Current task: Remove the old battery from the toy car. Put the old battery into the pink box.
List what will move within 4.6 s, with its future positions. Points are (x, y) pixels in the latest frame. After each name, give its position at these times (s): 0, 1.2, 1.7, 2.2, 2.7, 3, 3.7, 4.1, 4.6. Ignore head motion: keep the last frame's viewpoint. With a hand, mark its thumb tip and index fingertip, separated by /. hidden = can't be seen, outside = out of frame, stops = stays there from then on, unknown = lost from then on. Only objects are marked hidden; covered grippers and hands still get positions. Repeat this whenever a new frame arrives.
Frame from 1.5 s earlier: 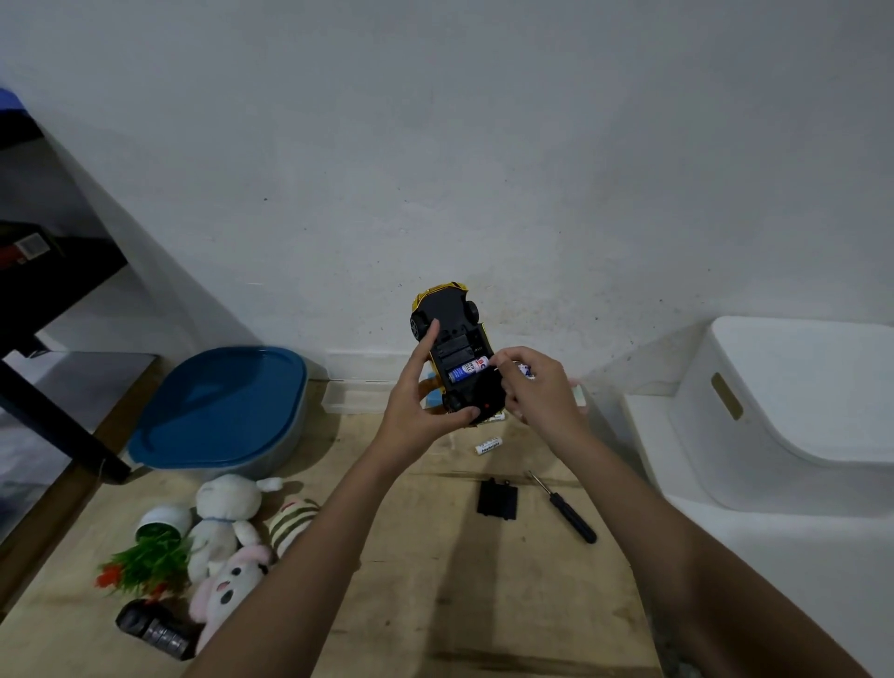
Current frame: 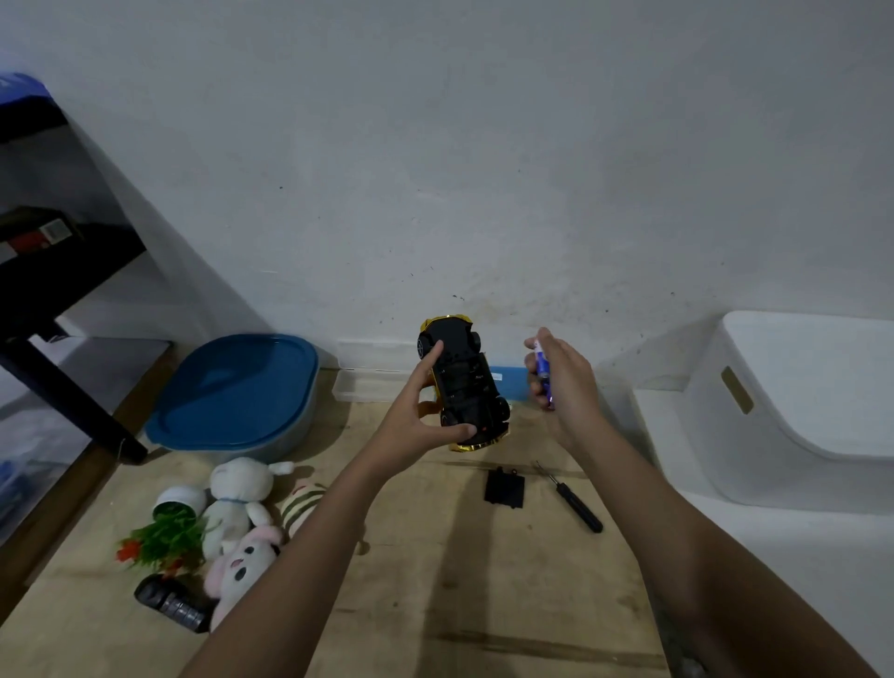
gold toy car: (464, 382) (423, 439) (448, 434) (429, 425) (435, 451) stops
old blue and white batteries: (542, 372) (546, 433) (554, 426) (566, 417) (591, 411) (588, 409) (593, 400) (594, 401) (594, 392)
left hand: (474, 428)/(443, 342) (441, 462)/(414, 415) (470, 461)/(452, 414) (470, 449)/(453, 407) (551, 414)/(543, 403) (550, 410)/(548, 395) (553, 392)/(543, 381) (553, 391)/(543, 380) (554, 384)/(548, 375)
right hand: (542, 334)/(525, 347) (522, 420)/(520, 430) (533, 416)/(530, 424) (544, 404)/(554, 420) (573, 403)/(574, 402) (572, 401)/(569, 392) (579, 384)/(576, 383) (577, 385)/(577, 382) (579, 377)/(577, 378)

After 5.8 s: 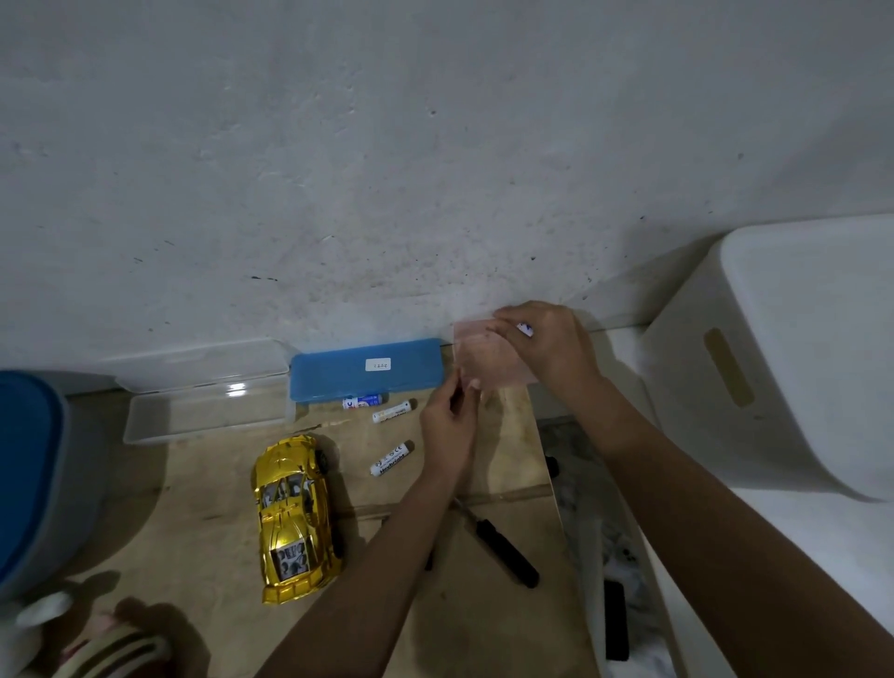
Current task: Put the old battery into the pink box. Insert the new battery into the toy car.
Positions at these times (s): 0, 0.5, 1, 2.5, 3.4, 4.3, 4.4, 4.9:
gold toy car: (293, 519) (293, 519) (293, 519) (293, 519) (293, 519) (300, 498) (293, 513) (231, 513)
old blue and white batteries: (525, 330) (533, 324) (489, 373) (467, 358) stops
left hand: (471, 377)/(464, 358) (471, 381)/(473, 367) (463, 403)/(457, 379) (465, 398)/(459, 377) (461, 391)/(456, 373) (339, 505)/(270, 454) (324, 508)/(257, 452) (218, 497)/(254, 462)
right hand: (492, 321)/(494, 311) (506, 311)/(519, 316) (463, 382)/(470, 370) (509, 396)/(512, 381) (507, 387)/(508, 378) (397, 460)/(382, 447) (398, 457)/(387, 442) (388, 447)/(376, 424)

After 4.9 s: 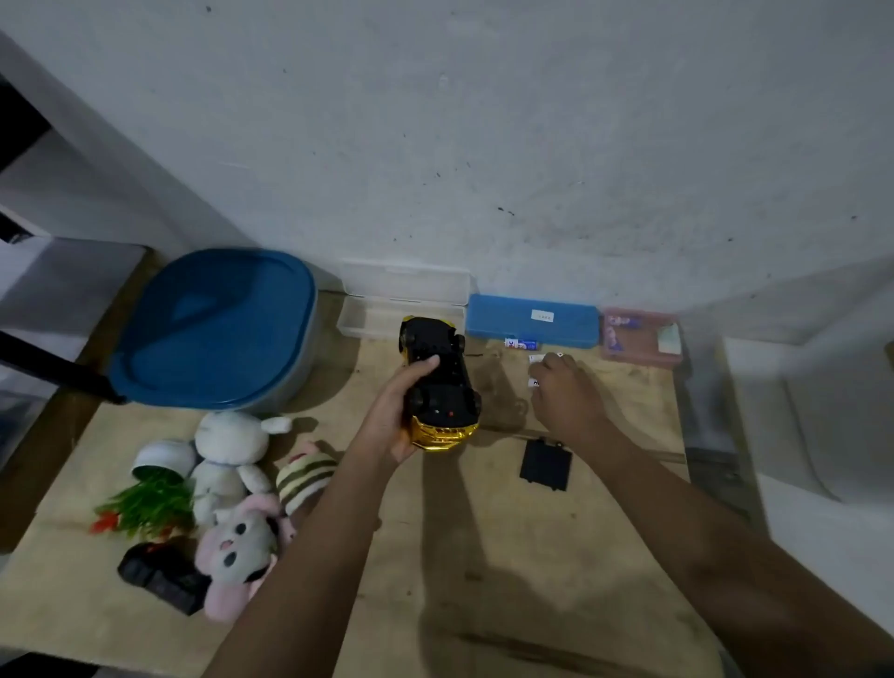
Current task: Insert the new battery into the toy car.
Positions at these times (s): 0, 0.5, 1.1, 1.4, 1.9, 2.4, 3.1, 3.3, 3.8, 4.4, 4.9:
gold toy car: (439, 383) (418, 371) (416, 343) (422, 324) (429, 301) (447, 277) (425, 311) (424, 318) (434, 319) (425, 313) (423, 323)
blue and white battery: (521, 343) (509, 350) (459, 306) (438, 305) (444, 284) (457, 265) (428, 300) (426, 308) (430, 306) (420, 296) (421, 308)
white battery: (534, 382) hidden hidden hidden hidden hidden (543, 377) (533, 377) (437, 300) (419, 309) (419, 321)
left hand: (444, 362)/(449, 357) (407, 349)/(393, 312) (428, 381)/(393, 285) (434, 368)/(395, 260) (442, 355)/(398, 220) (456, 336)/(414, 204) (434, 359)/(394, 257) (432, 366)/(395, 265) (441, 366)/(406, 258) (434, 359)/(406, 242) (429, 373)/(407, 258)
right hand: (540, 383)/(530, 365) (524, 365)/(512, 336) (456, 300)/(467, 290) (441, 304)/(456, 302) (465, 293)/(483, 261) (478, 280)/(478, 251) (552, 390)/(538, 369) (537, 382)/(532, 366) (435, 304)/(430, 280) (432, 315)/(418, 306) (435, 330)/(421, 324)

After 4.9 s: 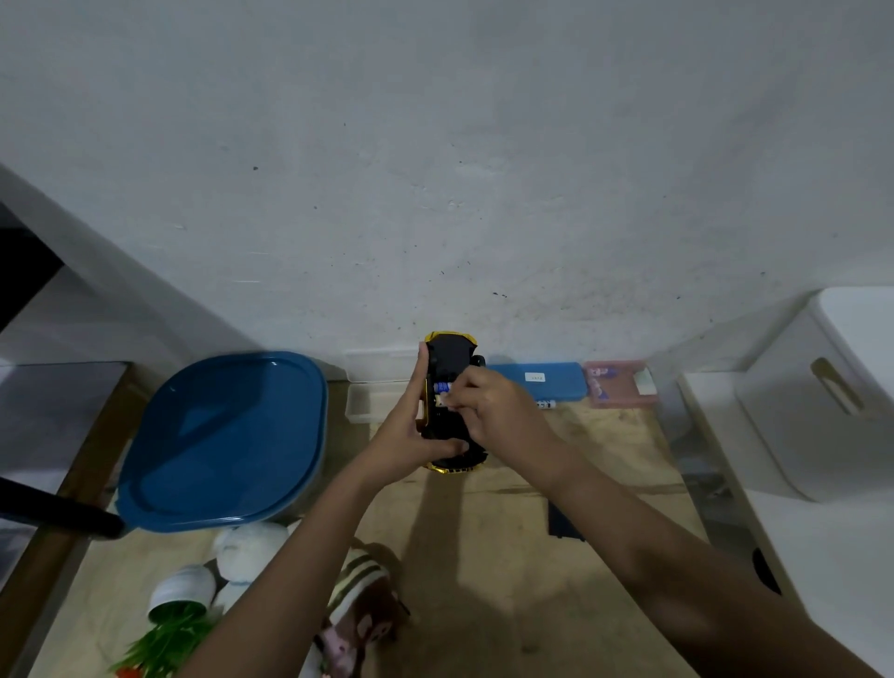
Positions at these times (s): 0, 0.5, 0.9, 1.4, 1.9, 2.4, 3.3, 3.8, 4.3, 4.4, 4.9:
gold toy car: (451, 401) (455, 385) (455, 377) (461, 374) (432, 401) (439, 397) (432, 364) (435, 354) (450, 362) stops
blue and white battery: (443, 387) (453, 373) (454, 366) (460, 364) (430, 389) (436, 386) (429, 351) (434, 342) (447, 349) stops
white battery: (444, 400) (454, 387) (455, 380) (461, 378) (432, 401) (439, 397) (432, 366) (438, 356) (450, 362) stops
white battery: (546, 404) hidden hidden hidden hidden (536, 412) (445, 373) (440, 371) (453, 379) stops
left hand: (462, 447)/(427, 345) (468, 427)/(418, 329) (471, 418)/(419, 322) (477, 417)/(424, 323) (445, 442)/(398, 357) (452, 436)/(406, 353) (450, 409)/(390, 315) (457, 399)/(393, 299) (466, 405)/(407, 304) stops
right hand: (459, 405)/(445, 402) (469, 378)/(476, 354) (452, 380)/(459, 355) (449, 378)/(463, 355) (524, 392)/(519, 391) (556, 429)/(547, 416) (455, 372)/(474, 356) (454, 371)/(466, 364) (469, 373)/(470, 355) (472, 371)/(470, 353) (470, 378)/(470, 365)

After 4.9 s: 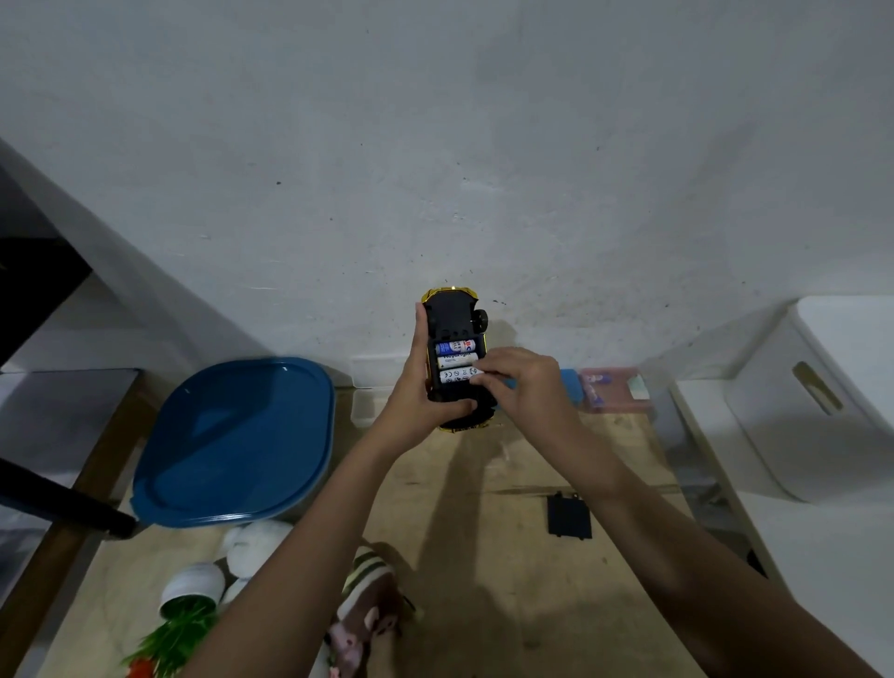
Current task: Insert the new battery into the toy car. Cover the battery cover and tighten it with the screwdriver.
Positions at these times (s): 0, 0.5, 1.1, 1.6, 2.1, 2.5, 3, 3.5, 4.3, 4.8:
gold toy car: (457, 358) (456, 353) (458, 359) (459, 360) (466, 358) (471, 362) (490, 415) (501, 418) (477, 403) (465, 389)
blue and white battery: (455, 347) (452, 340) (454, 346) (455, 346) (464, 344) (467, 349) (487, 401) (497, 406) (474, 389) hidden
white battery: (457, 359) (456, 354) (457, 360) (458, 360) (466, 358) (472, 364) (495, 413) (504, 416) (477, 402) hidden
white battery: (460, 373) (458, 368) (463, 373) (463, 374) (469, 373) (471, 377) (497, 426) (506, 429) (479, 413) hidden
black battery cover: (568, 516) (568, 516) (568, 516) (568, 516) (568, 516) (568, 516) (568, 516) (569, 514) (540, 386) (466, 381)
left hand: (471, 402)/(421, 306) (464, 373)/(411, 295) (459, 368)/(419, 302) (460, 367)/(422, 301) (465, 364)/(430, 298) (461, 356)/(435, 305) (487, 406)/(455, 359) (494, 410)/(467, 364) (479, 417)/(441, 350) (465, 409)/(425, 330)
right hand: (474, 377)/(473, 366) (472, 366)/(480, 325) (478, 378)/(481, 340) (475, 376)/(481, 339) (477, 371)/(487, 338) (482, 373)/(488, 338) (572, 471)/(576, 446) (570, 531)/(588, 494) (553, 386)/(564, 374) (482, 377)/(494, 366)

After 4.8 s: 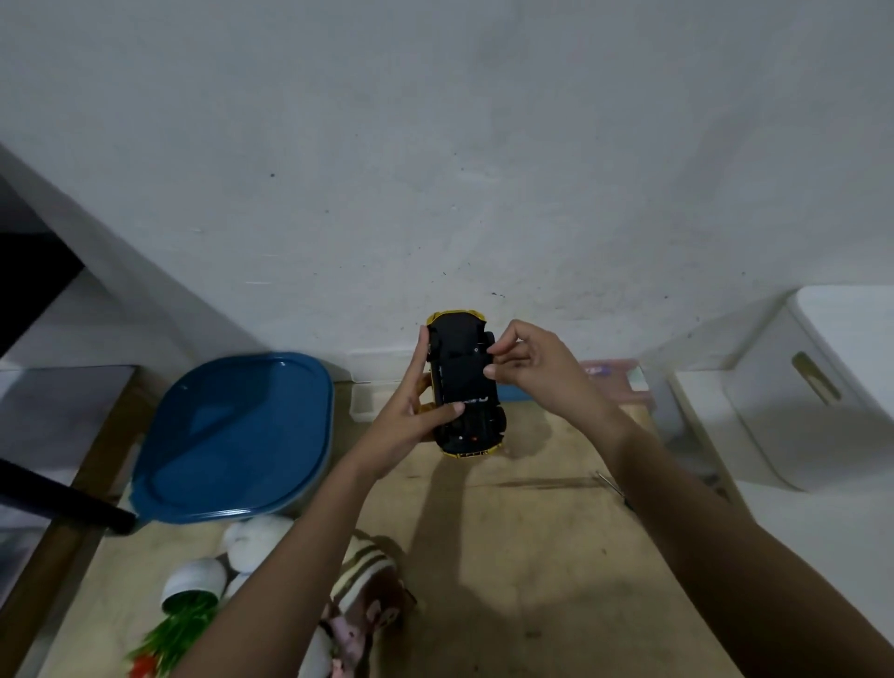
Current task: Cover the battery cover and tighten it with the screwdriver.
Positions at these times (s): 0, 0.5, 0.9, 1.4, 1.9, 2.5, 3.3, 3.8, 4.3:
gold toy car: (464, 383) (468, 380) (465, 374) (465, 370) (466, 362) (460, 370) (463, 369) (467, 371) (475, 380)
left hand: (465, 402)/(424, 323) (464, 399)/(426, 323) (464, 403)/(422, 316) (463, 384)/(424, 312) (458, 363)/(421, 303) (454, 368)/(418, 311) (455, 367)/(422, 311) (461, 369)/(425, 312) (470, 380)/(435, 319)
right hand: (481, 370)/(493, 359) (485, 368)/(497, 358) (484, 358)/(495, 353) (482, 359)/(489, 345) (482, 352)/(487, 335) (477, 363)/(487, 334) (475, 373)/(468, 346) (476, 377)/(471, 349) (484, 370)/(479, 357)

